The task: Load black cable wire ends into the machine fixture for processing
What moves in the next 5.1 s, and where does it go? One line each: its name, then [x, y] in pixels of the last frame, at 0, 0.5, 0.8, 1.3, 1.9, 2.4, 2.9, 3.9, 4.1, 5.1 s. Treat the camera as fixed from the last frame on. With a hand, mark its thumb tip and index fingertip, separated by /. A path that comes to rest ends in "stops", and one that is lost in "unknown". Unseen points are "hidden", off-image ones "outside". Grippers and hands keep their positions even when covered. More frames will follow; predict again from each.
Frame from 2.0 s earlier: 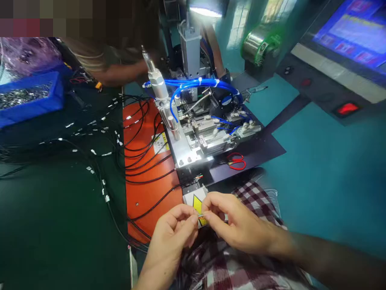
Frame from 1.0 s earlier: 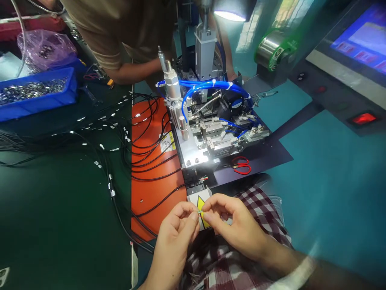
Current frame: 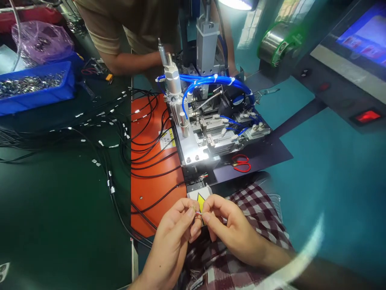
black cable with coloured wire ends: [197, 213] [202, 214] [202, 213] [201, 213] [201, 216] [202, 216] [201, 217] [208, 227] [206, 221] [203, 215]
left hand: [196, 205]/[200, 214] [204, 214]/[202, 216] [203, 212]/[200, 214] [204, 213]/[199, 216] [203, 214]/[200, 217] [206, 213]/[203, 220] [206, 215]/[204, 216] [212, 223]/[204, 218] [210, 220]/[205, 216] [207, 212]/[204, 220]
right hand: [201, 214]/[204, 221] [207, 215]/[208, 221] [206, 214]/[207, 216] [204, 213]/[207, 217] [206, 215]/[208, 223] [204, 206]/[207, 212] [205, 216]/[207, 221] [208, 216]/[215, 222] [206, 217]/[215, 222] [207, 215]/[207, 221]

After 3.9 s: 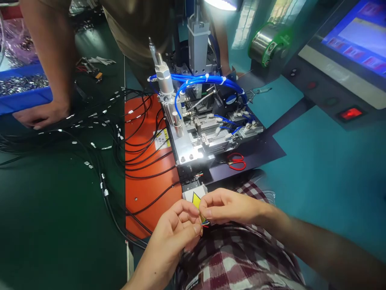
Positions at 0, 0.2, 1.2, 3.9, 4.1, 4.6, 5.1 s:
black cable with coloured wire ends: [202, 225] [200, 219] [198, 213] hidden hidden [196, 224] [197, 220]
left hand: [206, 221]/[198, 217] [204, 218]/[200, 215] [201, 211]/[199, 218] unknown

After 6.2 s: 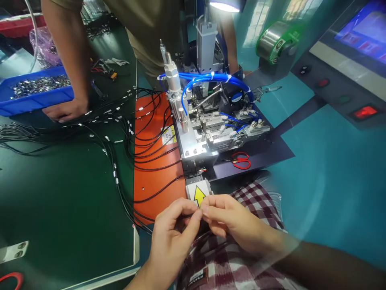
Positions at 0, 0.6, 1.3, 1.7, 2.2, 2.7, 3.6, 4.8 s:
black cable with coloured wire ends: [200, 210] [197, 215] [200, 218] [186, 193] [172, 227] [170, 224] [194, 201] [190, 202]
left hand: [200, 211]/[200, 218] [194, 209]/[194, 221] [196, 219]/[200, 220] [180, 198]/[181, 202] [152, 245]/[161, 243] [142, 232]/[151, 222] [197, 211]/[201, 198] [188, 197]/[189, 204]
right hand: [197, 209]/[210, 221] [200, 209]/[205, 221] [203, 223]/[208, 225] [205, 186]/[203, 190] [218, 197]/[215, 198] [202, 215]/[194, 210] [196, 199]/[200, 206] [195, 208]/[196, 215]

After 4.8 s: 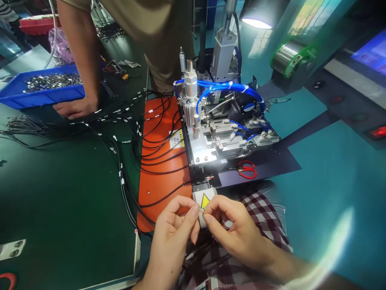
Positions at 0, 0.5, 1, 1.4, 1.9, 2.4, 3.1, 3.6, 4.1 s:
black cable with coloured wire ends: [201, 210] [200, 208] [202, 209] [203, 212] [206, 218] [213, 234] [207, 218] [209, 225] [204, 217]
left hand: [199, 205]/[199, 212] [203, 209]/[200, 211] [205, 208]/[200, 208] [205, 210]/[200, 212] [211, 219]/[204, 222] [218, 236]/[210, 238] [210, 220]/[203, 220] [213, 228]/[210, 228] [205, 211]/[201, 219]
right hand: [206, 217]/[207, 225] [202, 213]/[204, 223] [205, 204]/[208, 210] [206, 208]/[207, 212] [207, 209]/[212, 216] [213, 227]/[217, 233] [214, 215]/[216, 222] [215, 214]/[218, 221] [206, 203]/[207, 209]

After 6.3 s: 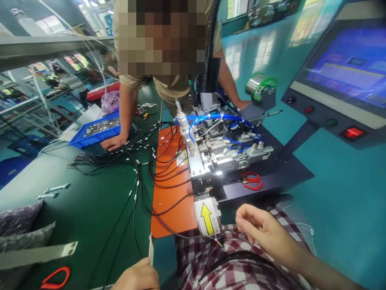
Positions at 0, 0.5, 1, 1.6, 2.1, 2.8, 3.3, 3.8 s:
black cable with coloured wire ends: [196, 237] [206, 233] hidden hidden hidden hidden hidden hidden
black cable with coloured wire ends: [188, 195] [188, 195] [188, 195] [206, 187] [209, 188] [207, 187] [210, 187] [195, 191]
left hand: outside [166, 242]/[181, 229] unknown
right hand: [233, 218]/[240, 228] [233, 211]/[237, 218] [220, 188]/[221, 193] [209, 183]/[214, 189] stops

